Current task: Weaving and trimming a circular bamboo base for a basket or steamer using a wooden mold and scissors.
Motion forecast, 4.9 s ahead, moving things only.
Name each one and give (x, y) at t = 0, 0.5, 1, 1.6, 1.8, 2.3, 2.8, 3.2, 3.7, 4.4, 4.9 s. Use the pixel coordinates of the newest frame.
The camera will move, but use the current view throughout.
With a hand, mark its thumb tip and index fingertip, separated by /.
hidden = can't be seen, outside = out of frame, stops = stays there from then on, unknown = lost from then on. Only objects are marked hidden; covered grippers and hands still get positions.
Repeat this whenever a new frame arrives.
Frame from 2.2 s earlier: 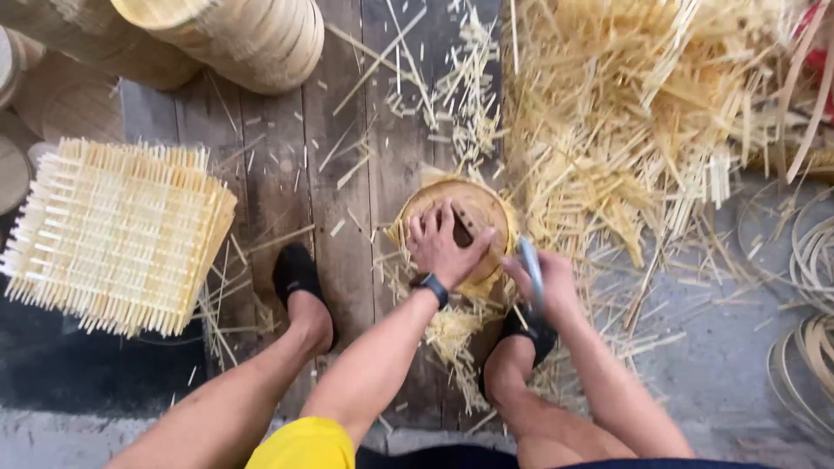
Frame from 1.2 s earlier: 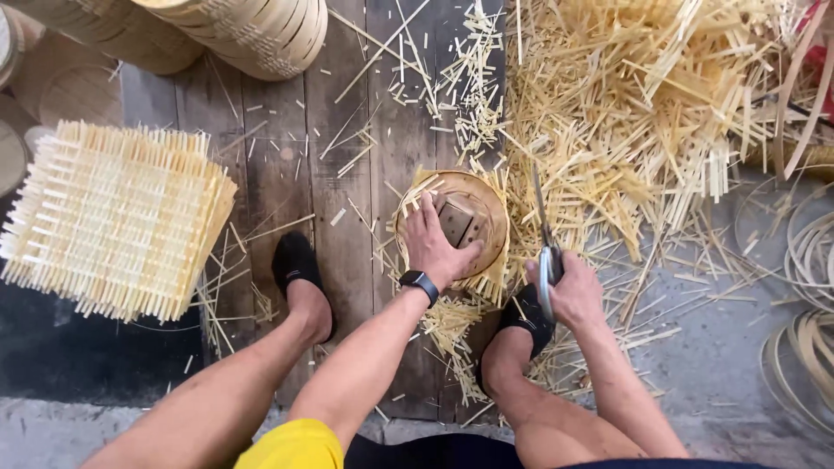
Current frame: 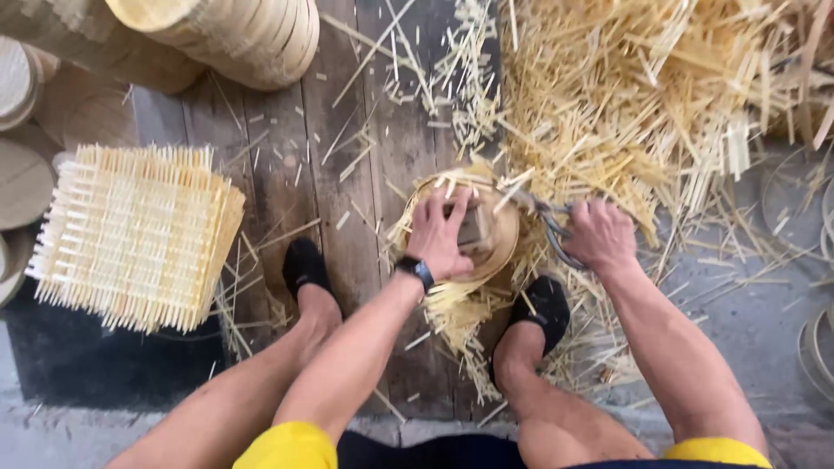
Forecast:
round wooden mold with block handle: (467, 228) (465, 222) (467, 229) (467, 234) (459, 225) (453, 231) (460, 230) (460, 229) (461, 236) (452, 240) (450, 244)
round woven bamboo tray: (463, 231) (462, 225) (464, 231) (465, 234) (456, 225) (451, 228) (459, 228) (460, 228) (461, 236) (451, 240) (450, 244)
left hand: (474, 262)/(471, 186) (481, 260)/(472, 189) (472, 274)/(486, 204) (454, 264)/(497, 225) (492, 252)/(452, 190) (464, 261)/(480, 221) (474, 261)/(454, 195) (482, 259)/(467, 193) (462, 281)/(490, 221) (433, 278)/(478, 247) (454, 276)/(478, 261)
right hand: (572, 227)/(579, 210) (579, 225)/(591, 211) (552, 227)/(585, 214) (555, 228)/(571, 207) (565, 226)/(582, 214) (546, 225)/(578, 213) (537, 226)/(571, 207) (552, 228)/(580, 206) (551, 234)/(575, 209) (559, 226)/(569, 223) (551, 224)/(566, 229)

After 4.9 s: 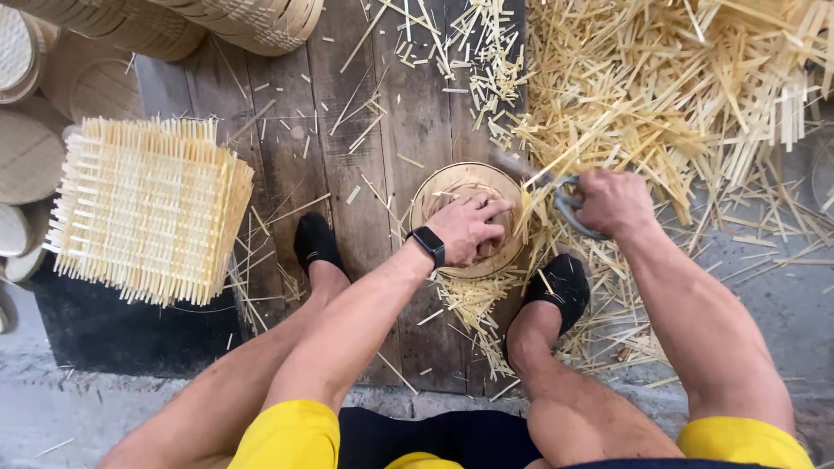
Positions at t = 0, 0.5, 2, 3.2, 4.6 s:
large metal scissors: (560, 193) (634, 270) (647, 156) stops
round wooden mold with block handle: (469, 219) (472, 203) (489, 217) (514, 198) (605, 209)
round woven bamboo tray: (469, 219) (472, 201) (492, 213) (507, 172) (450, 111)
left hand: (472, 252)/(498, 237) (474, 220)/(449, 168) (441, 199)/(443, 199) (485, 209)/(470, 173) (404, 175)/(417, 166)
right hand: (578, 198)/(594, 204) (620, 284)/(639, 284) (541, 227)/(543, 236) (522, 214)/(531, 197) (655, 234)/(628, 200)

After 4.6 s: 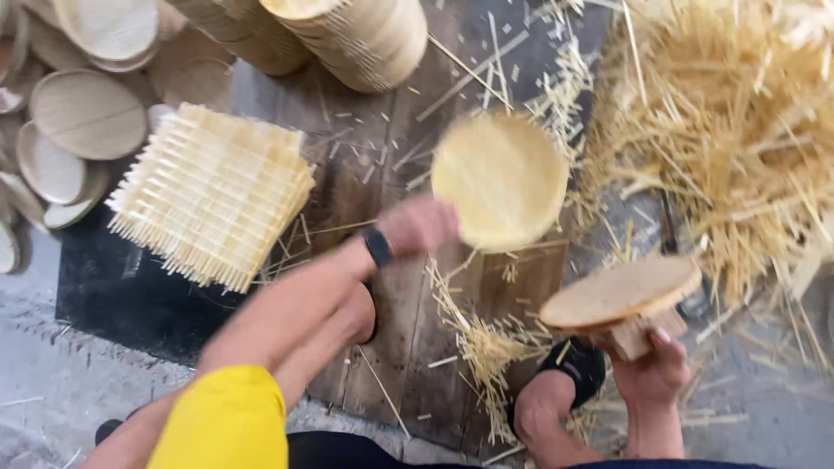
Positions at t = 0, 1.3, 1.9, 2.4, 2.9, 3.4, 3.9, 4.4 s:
round wooden mold with block handle: (623, 302) (515, 255) (501, 250) (498, 240) (498, 240) (498, 240) hidden hidden
square woven bamboo mat: (211, 193) (211, 193) (196, 188) (195, 187) (196, 183) (233, 118) (507, 242) (516, 234)
left hand: (442, 224)/(456, 219) (469, 242)/(461, 223) (279, 205)/(248, 175) (270, 231)/(232, 192) (263, 227)/(234, 191) (204, 147)/(215, 135) (470, 288)/(476, 268) (455, 236)/(454, 226)
right hand: (663, 336)/(641, 298) (582, 265)/(549, 261) (548, 285)/(535, 288) (552, 284)/(539, 286) (551, 281)/(539, 284) (578, 276)/(572, 275) (552, 266)/(557, 256) (580, 264)/(605, 259)

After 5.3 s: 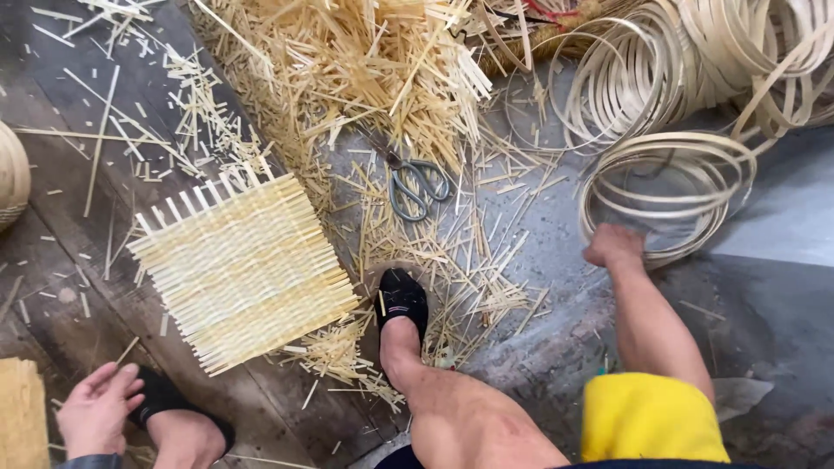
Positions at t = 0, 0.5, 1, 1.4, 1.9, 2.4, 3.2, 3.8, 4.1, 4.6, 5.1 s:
thin bamboo hoop: hidden (590, 204) (590, 204) (585, 202) (586, 179) (228, 360) outside outside (84, 433) (194, 340) (233, 319)
bundle of bamboo hoops: (662, 195) (552, 253) stops
left hand: (127, 369)/(112, 368) (137, 365)/(123, 360) (113, 364)/(98, 362) (112, 363)/(96, 362) (86, 345)/(61, 340) (289, 351)/(311, 327) (25, 376)/(165, 409) outside/(2, 359) outside/(28, 367) (154, 315)/(168, 306) (213, 310)/(206, 307)
right hand: (586, 251)/(600, 243) (527, 255)/(539, 241) (569, 251)/(567, 227) (616, 227)/(638, 217) (639, 204)/(644, 203) (359, 259)/(376, 240) (122, 432)/(100, 431) (145, 291)/(159, 289) (230, 253)/(241, 284) (288, 267)/(292, 252) (310, 258)/(314, 244)

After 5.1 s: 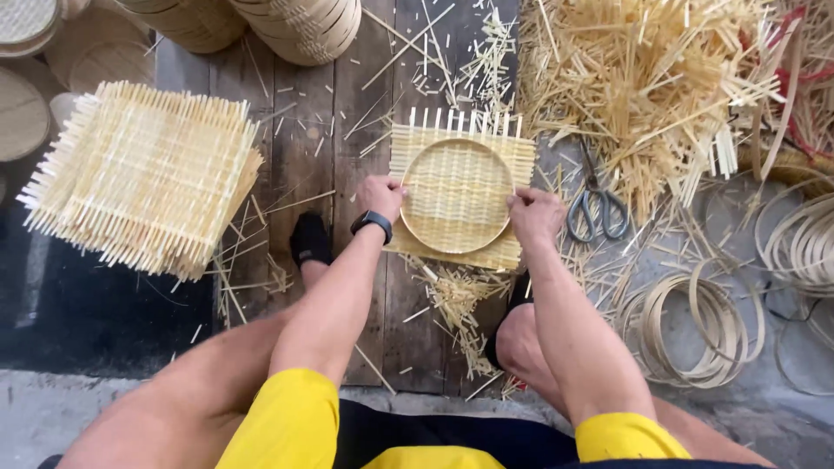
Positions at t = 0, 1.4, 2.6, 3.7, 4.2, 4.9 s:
large metal scissors: (594, 199) (594, 199) (594, 199) (560, 227) (531, 219) (520, 213)
round wooden mold with block handle: hidden hidden (487, 147) (470, 193) (463, 212) (465, 220)
square woven bamboo mat: (459, 190) (473, 189) hidden (475, 196) (464, 214) (461, 221)
left hand: (404, 189)/(400, 183) (462, 152)/(467, 149) (477, 152)/(472, 129) (485, 219)/(455, 152) (474, 237)/(458, 174) (453, 252)/(482, 191)
right hand: (511, 195)/(520, 187) (424, 255)/(438, 203) (694, 182)/(694, 191) (544, 242)/(572, 236) (547, 227)/(560, 221) (524, 220)/(547, 208)

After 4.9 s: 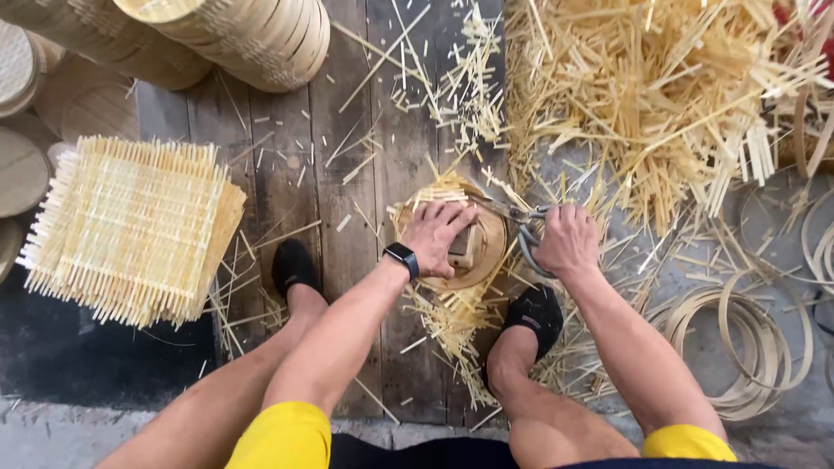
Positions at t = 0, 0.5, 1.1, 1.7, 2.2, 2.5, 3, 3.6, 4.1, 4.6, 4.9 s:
large metal scissors: (524, 227) (536, 234) (537, 243) (543, 233) (545, 235) (532, 232) (546, 241) (536, 240) (593, 230) stops
left hand: (448, 276)/(475, 210) (459, 263)/(443, 200) (449, 273)/(481, 219) (458, 272)/(446, 200) (434, 265)/(465, 209) (449, 270)/(461, 199) (445, 262)/(462, 200) (476, 278)/(487, 230) (447, 190)/(430, 164) (475, 200)/(465, 197) (408, 214)/(399, 215)
right hand: (531, 234)/(558, 217) (543, 236)/(570, 227) (537, 239)/(563, 223) (573, 232)/(581, 220) (553, 243)/(574, 232) (550, 232)/(562, 225) (547, 241)/(572, 232) (535, 242)/(567, 225) (582, 254)/(624, 230) (505, 243)/(509, 248) (619, 212)/(608, 186)

